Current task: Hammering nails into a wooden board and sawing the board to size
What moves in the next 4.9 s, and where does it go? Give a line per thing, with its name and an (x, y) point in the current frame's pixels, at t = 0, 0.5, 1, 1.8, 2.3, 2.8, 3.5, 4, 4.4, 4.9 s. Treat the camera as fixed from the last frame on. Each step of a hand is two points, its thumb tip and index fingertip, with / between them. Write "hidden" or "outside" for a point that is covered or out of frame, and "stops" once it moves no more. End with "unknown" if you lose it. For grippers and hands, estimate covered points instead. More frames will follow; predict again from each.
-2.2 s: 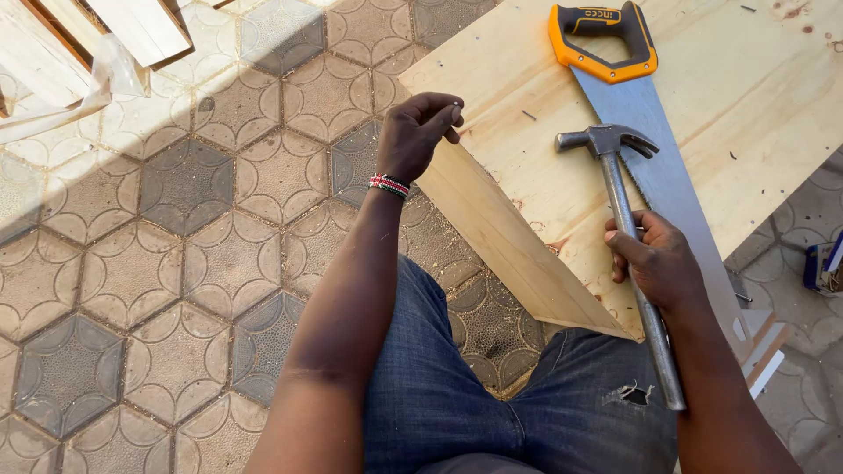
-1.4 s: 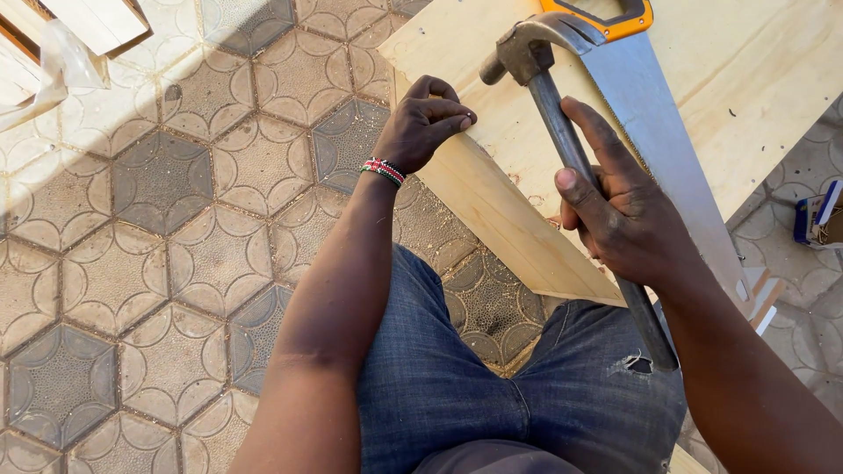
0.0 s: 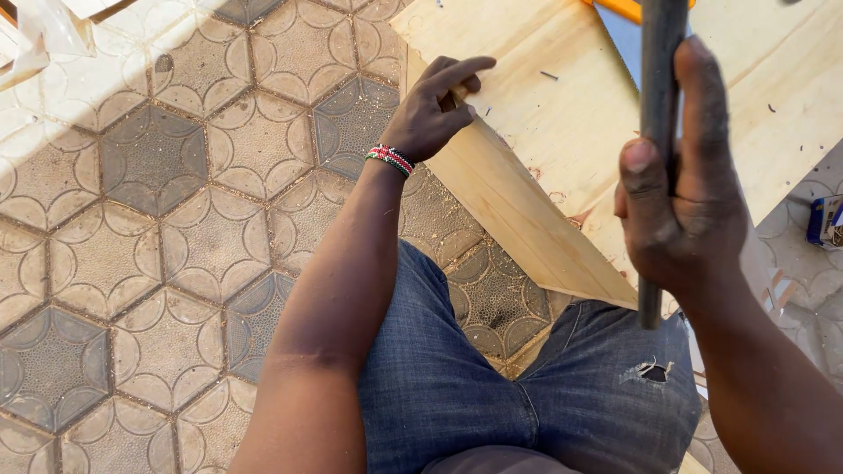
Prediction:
steel claw hammer: (661, 79) (606, 115) (548, 156) (728, 327) (724, 338) (720, 340) (693, 272) (681, 245) (664, 253) (701, 240)
small metal nail: (548, 75) (548, 75) (548, 75) (570, 159) (581, 201) (564, 181) (567, 181) (562, 181) stops
left hand: (462, 116)/(494, 64) (444, 111)/(488, 63) (445, 108)/(485, 62) (559, 77)/(554, 69) (553, 194)/(556, 187) (546, 175)/(543, 168) (552, 180)/(553, 172) (551, 181)/(554, 175) (552, 183)/(555, 178) (555, 198)/(555, 156)
right hand: (636, 144)/(698, 57) (591, 169)/(629, 94) (549, 191)/(542, 125) (708, 345)/(726, 284) (698, 353)/(713, 292) (698, 354)/(708, 292) (680, 297)/(689, 222) (670, 274)/(688, 195) (650, 287)/(666, 211) (684, 267)/(711, 193)

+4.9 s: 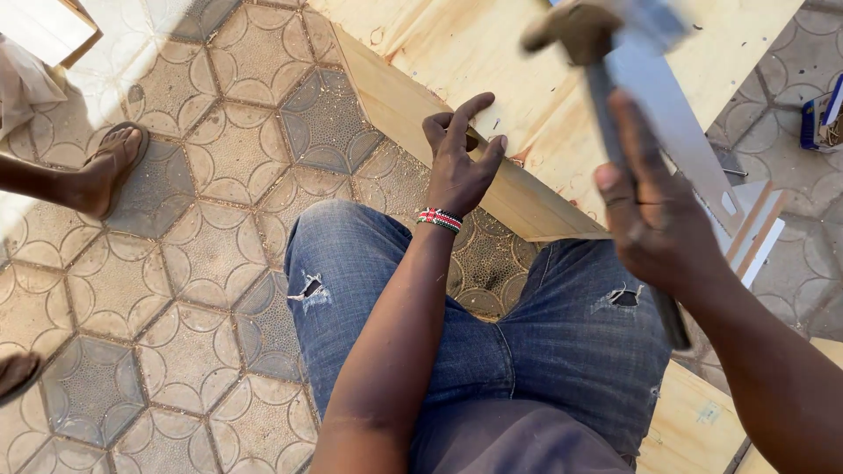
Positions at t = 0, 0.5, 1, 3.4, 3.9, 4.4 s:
steel claw hammer: (613, 145) (607, 145) (570, 180) (696, 18) stops
left hand: (499, 142)/(490, 100) (523, 159)/(492, 101) (524, 158)/(490, 99) (550, 28)/outside (550, 33)/outside outside
right hand: (603, 176)/(617, 98) (597, 182)/(618, 108) (565, 200)/(555, 141) unknown

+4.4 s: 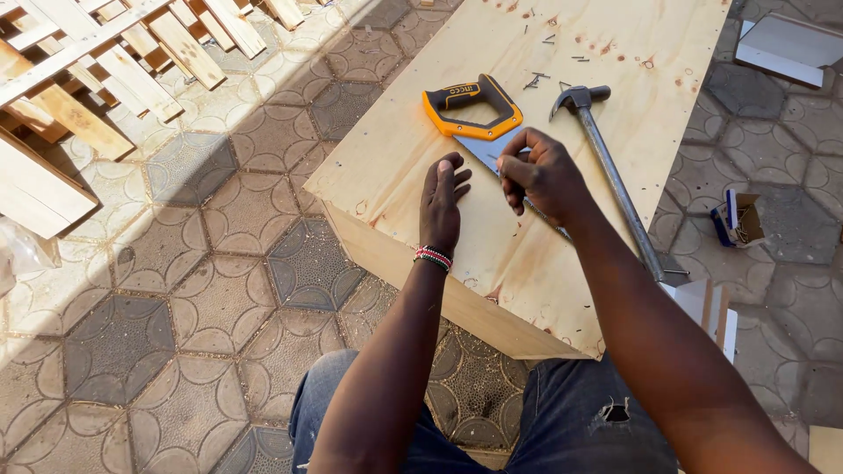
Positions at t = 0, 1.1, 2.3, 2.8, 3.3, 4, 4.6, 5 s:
steel claw hammer: (609, 169) (609, 169) (626, 218) (642, 244) (658, 271) (687, 367) (661, 373) (698, 371)
small metal nail: hidden (545, 315) (548, 311) (568, 329) (560, 323) stops
left hand: (445, 169)/(457, 160) (539, 321)/(540, 311) (542, 314)/(545, 312) (562, 329)/(564, 326) (552, 324)/(555, 322) stops
right hand: (501, 163)/(502, 163) (554, 315)/(552, 313) (652, 235)/(679, 211) unknown

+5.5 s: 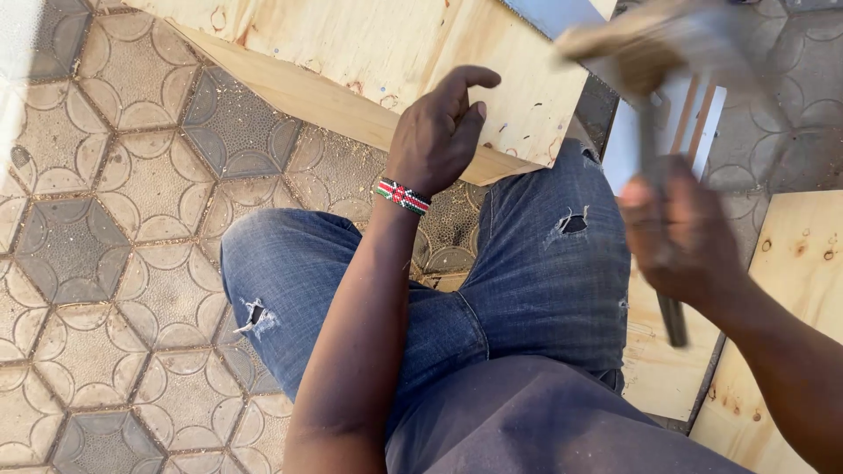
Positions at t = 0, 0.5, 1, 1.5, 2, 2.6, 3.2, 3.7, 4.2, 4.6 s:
steel claw hammer: (651, 158) (589, 172) (581, 172) (572, 126) (550, 146) (573, 147) (586, 149) (591, 164) (566, 159) (548, 140)
small metal nail: hidden hidden hidden hidden hidden hidden (559, 154) (439, 96) stops
left hand: (476, 108)/(490, 85) (435, 91)/(443, 64) (431, 88)/(440, 70) (538, 160)/(564, 109) (529, 171)/(548, 154) (545, 190)/(561, 133) (559, 165)/(564, 145) (436, 102)/(438, 97) stops
right hand: (621, 193)/(632, 208) (583, 195)/(603, 207) (577, 195)/(595, 220) (535, 174)/(533, 159) (531, 184)/(533, 173) (549, 185)/(545, 185) (571, 167)/(542, 167) (573, 185)/(549, 159) (556, 181)/(546, 106) (542, 168)/(530, 84)

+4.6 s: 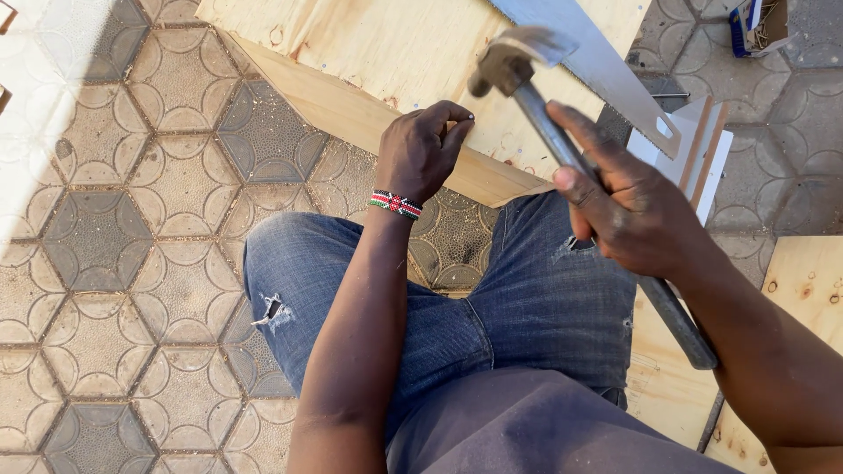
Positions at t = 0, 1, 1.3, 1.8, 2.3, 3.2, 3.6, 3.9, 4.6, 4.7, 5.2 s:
steel claw hammer: (569, 158) (639, 112) (565, 170) (584, 148) (535, 173) (533, 135) (531, 132) (547, 130) (537, 134) (539, 130) (549, 134)
left hand: (467, 125)/(464, 123) (455, 128)/(462, 103) (450, 124)/(459, 87) (447, 125)/(457, 85) (435, 108)/(443, 78) (497, 137)/(509, 117) (509, 147)/(521, 130) (494, 126)/(504, 108) (510, 121)/(512, 103) (510, 116)/(504, 88) (524, 142)/(527, 124)
right hand: (563, 181)/(555, 109) (626, 168)/(663, 83) (568, 191)/(561, 125) (579, 181)/(585, 107) (541, 191)/(531, 131) (504, 157)/(507, 156) (507, 159)/(499, 143) (516, 141)/(507, 138) (507, 146)/(499, 146) (511, 142)/(501, 142) (527, 149)/(511, 151)

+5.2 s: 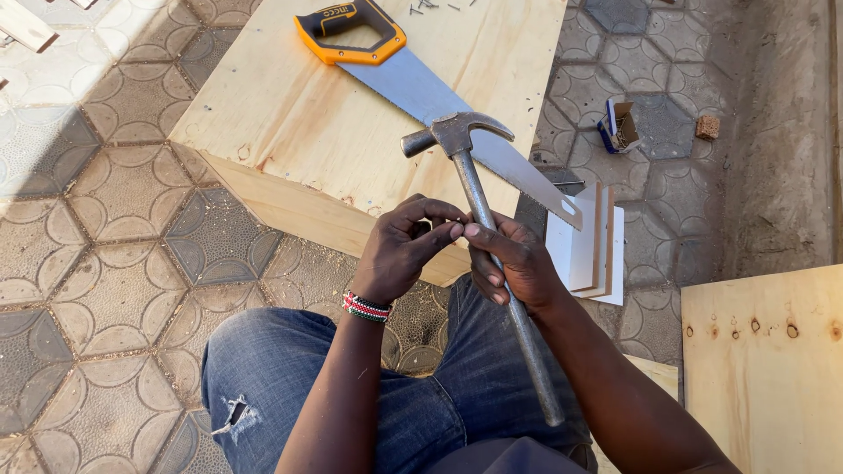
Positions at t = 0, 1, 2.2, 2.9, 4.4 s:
steel claw hammer: (483, 217) (434, 216) (436, 143) (386, 218) (407, 211)
small metal nail: (465, 224) (325, 177) (323, 183) hidden hidden
left hand: (466, 224)/(465, 211) (323, 181)/(325, 182) (313, 187)/(321, 178) (252, 184)/(263, 161) (381, 223)/(361, 201)
right hand: (468, 230)/(456, 232) (427, 229)/(416, 188) (425, 174)/(446, 99) (386, 222)/(378, 173) (386, 231)/(389, 232)

